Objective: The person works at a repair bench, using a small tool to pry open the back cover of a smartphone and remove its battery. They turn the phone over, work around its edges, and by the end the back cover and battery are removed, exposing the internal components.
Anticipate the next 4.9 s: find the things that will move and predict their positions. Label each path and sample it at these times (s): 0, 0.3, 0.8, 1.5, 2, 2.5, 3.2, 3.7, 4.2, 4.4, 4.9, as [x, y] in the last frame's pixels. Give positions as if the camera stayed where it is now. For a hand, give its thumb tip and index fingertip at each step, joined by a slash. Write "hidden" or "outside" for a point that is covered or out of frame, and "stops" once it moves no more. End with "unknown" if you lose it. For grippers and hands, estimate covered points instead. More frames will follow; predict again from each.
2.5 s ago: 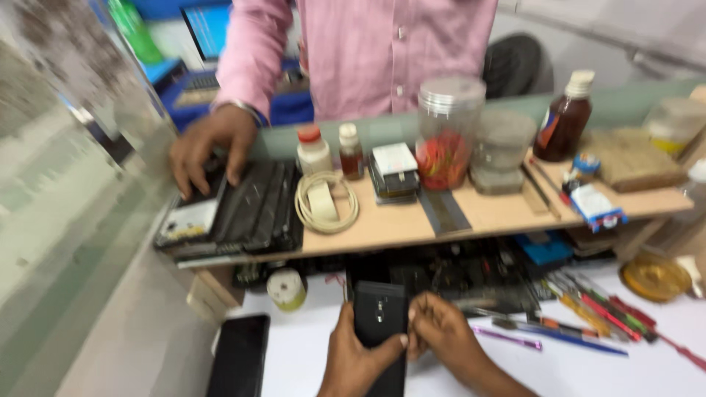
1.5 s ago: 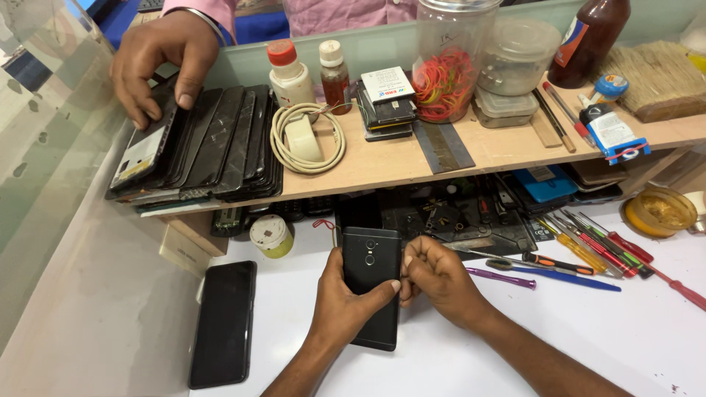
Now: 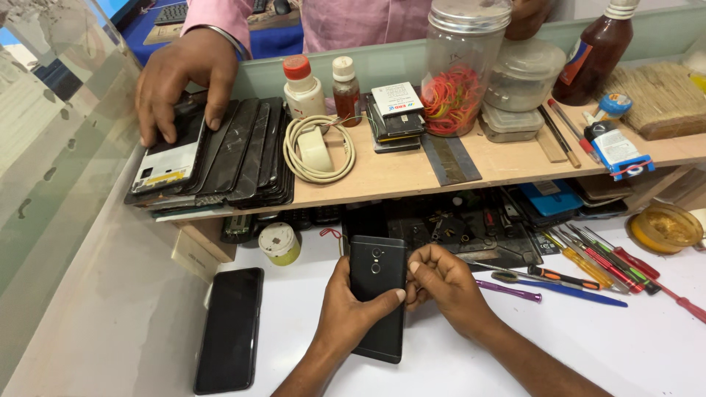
black smartphone with rear fingerprint sensor: [377, 298] [374, 306] [379, 305] [412, 313] [430, 322] [432, 322] [421, 322] [417, 319] [431, 326] [434, 326] [433, 332]
left hand: [398, 294]/[375, 267] [380, 280]/[386, 278] [377, 276]/[403, 297] [388, 283]/[398, 274] [396, 293]/[399, 281] [396, 295]/[399, 269] [393, 296]/[388, 272] [391, 293]/[387, 270] [400, 302]/[394, 275] [403, 306]/[398, 280] [405, 312]/[397, 289]
right hand: [416, 264]/[411, 271] [405, 273]/[398, 248] [411, 268]/[406, 259] [427, 252]/[416, 257] [430, 254]/[420, 261] [426, 253]/[420, 265] [422, 258]/[419, 268] [419, 261]/[417, 268] [425, 257]/[420, 268] [425, 256]/[422, 269] [421, 263]/[417, 274]

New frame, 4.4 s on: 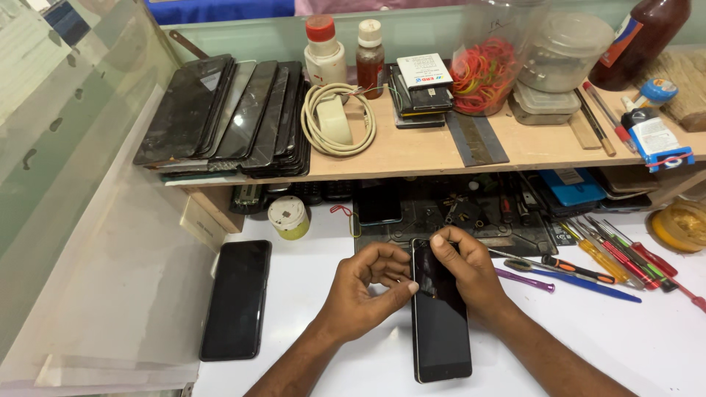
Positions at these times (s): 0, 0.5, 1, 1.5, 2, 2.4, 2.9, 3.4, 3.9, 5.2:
black smartphone with rear fingerprint sensor: [440, 309] [440, 315] [440, 319] [438, 313] [431, 307] [429, 309] [430, 312] [432, 300] [419, 281] [425, 280]
left hand: [413, 287]/[408, 261] [414, 294]/[406, 270] [411, 299]/[400, 276] [408, 291]/[397, 265] [393, 269]/[397, 269] [393, 277]/[393, 278] [391, 279]/[392, 282] [398, 274]/[398, 271] [400, 261]/[396, 260] [388, 255]/[386, 248]
right hand: [437, 239]/[432, 251] [432, 246]/[426, 257] [426, 251]/[422, 263] [430, 246]/[427, 256] [427, 249]/[426, 254] [422, 254]/[423, 258] [422, 256]/[422, 258] [427, 243]/[428, 249] [422, 244]/[417, 235] [423, 245]/[415, 238]

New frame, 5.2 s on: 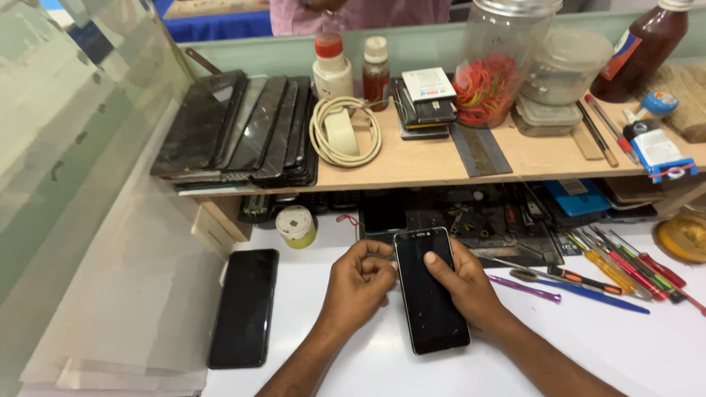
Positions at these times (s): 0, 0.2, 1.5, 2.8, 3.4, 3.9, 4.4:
black smartphone with rear fingerprint sensor: [430, 290] [432, 289] [415, 273] stops
left hand: [393, 265]/[391, 258] [397, 264]/[396, 255] [385, 251]/[381, 251] [381, 250]/[382, 252] [380, 257]/[383, 258] stops
right hand: [429, 255]/[421, 247] [428, 252]/[418, 247] [416, 249]/[414, 232] [417, 252]/[414, 232] [416, 256]/[415, 242] [412, 257]/[413, 238] [414, 255]/[416, 232]

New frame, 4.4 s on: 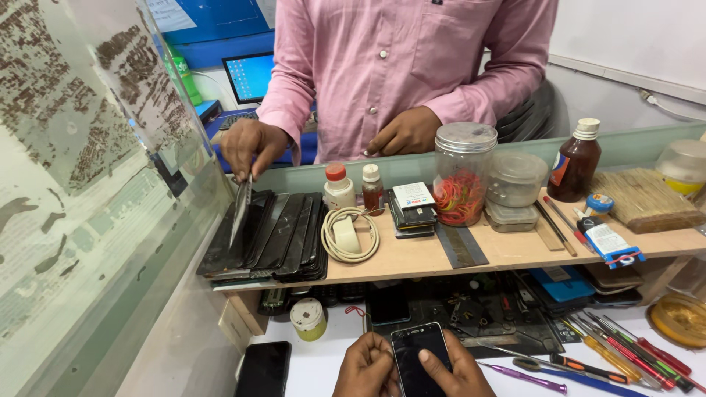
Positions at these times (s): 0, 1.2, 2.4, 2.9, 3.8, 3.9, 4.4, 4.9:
black smartphone with rear fingerprint sensor: [427, 375] [427, 371] [427, 367] [427, 371] [420, 347] [422, 351] [395, 340] [390, 340]
left hand: [388, 353]/[390, 355] [390, 348]/[393, 350] [390, 345]/[394, 349] [396, 346]/[399, 350] [390, 363]/[394, 337] [396, 358]/[400, 345] [404, 370]/[400, 345] [402, 367]/[399, 350]
right hand: [422, 350]/[424, 326] [424, 347]/[422, 327] [426, 346]/[423, 328] [426, 348]/[421, 332] [450, 321]/[454, 311] [450, 318]/[450, 309] [448, 339]/[436, 339] [430, 366]/[423, 368]

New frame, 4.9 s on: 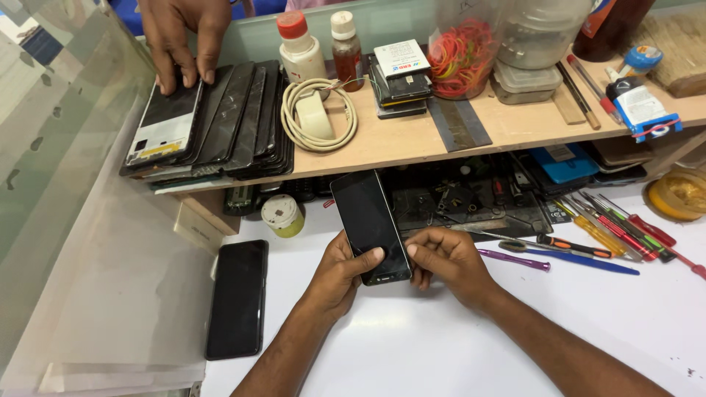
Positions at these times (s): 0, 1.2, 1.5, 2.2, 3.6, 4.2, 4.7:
black smartphone with rear fingerprint sensor: [371, 227] [368, 229] [367, 229] [369, 230] [373, 239] [382, 244] [381, 262]
left hand: [384, 252]/[380, 236] [377, 250]/[371, 231] [380, 250]/[371, 230] [379, 255]/[371, 231] [373, 254]/[375, 235] [354, 228]/[372, 221] [383, 250]/[378, 229]
right hand: [412, 249]/[404, 250] [407, 261]/[397, 255] [408, 265]/[407, 262] [405, 252]/[404, 253] [411, 251]/[409, 224] [402, 252]/[396, 242] [415, 244]/[405, 239]

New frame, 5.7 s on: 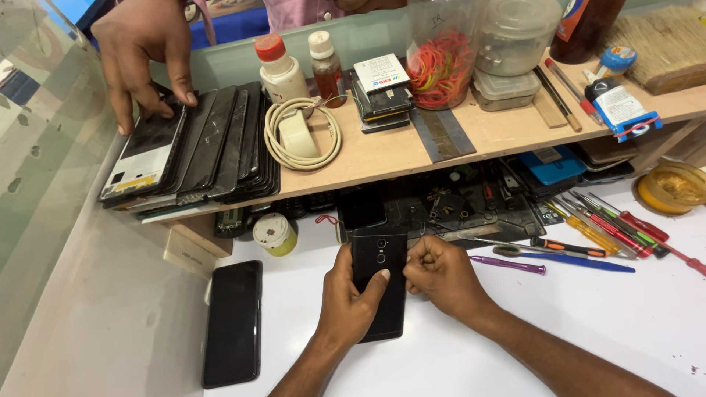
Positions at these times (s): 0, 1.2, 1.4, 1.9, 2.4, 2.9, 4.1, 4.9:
left hand: [385, 272]/[376, 254] [384, 274]/[377, 249] [374, 268]/[367, 244] [373, 271]/[364, 244] [384, 274]/[375, 252] [377, 269]/[372, 248] [385, 278]/[377, 255] [369, 263]/[373, 245]
right hand: [407, 265]/[412, 268] [411, 259]/[410, 261] [406, 252]/[401, 258] [406, 256]/[398, 261] [406, 266]/[411, 268] [410, 249]/[406, 260] [414, 253]/[413, 257] [413, 256]/[404, 262]

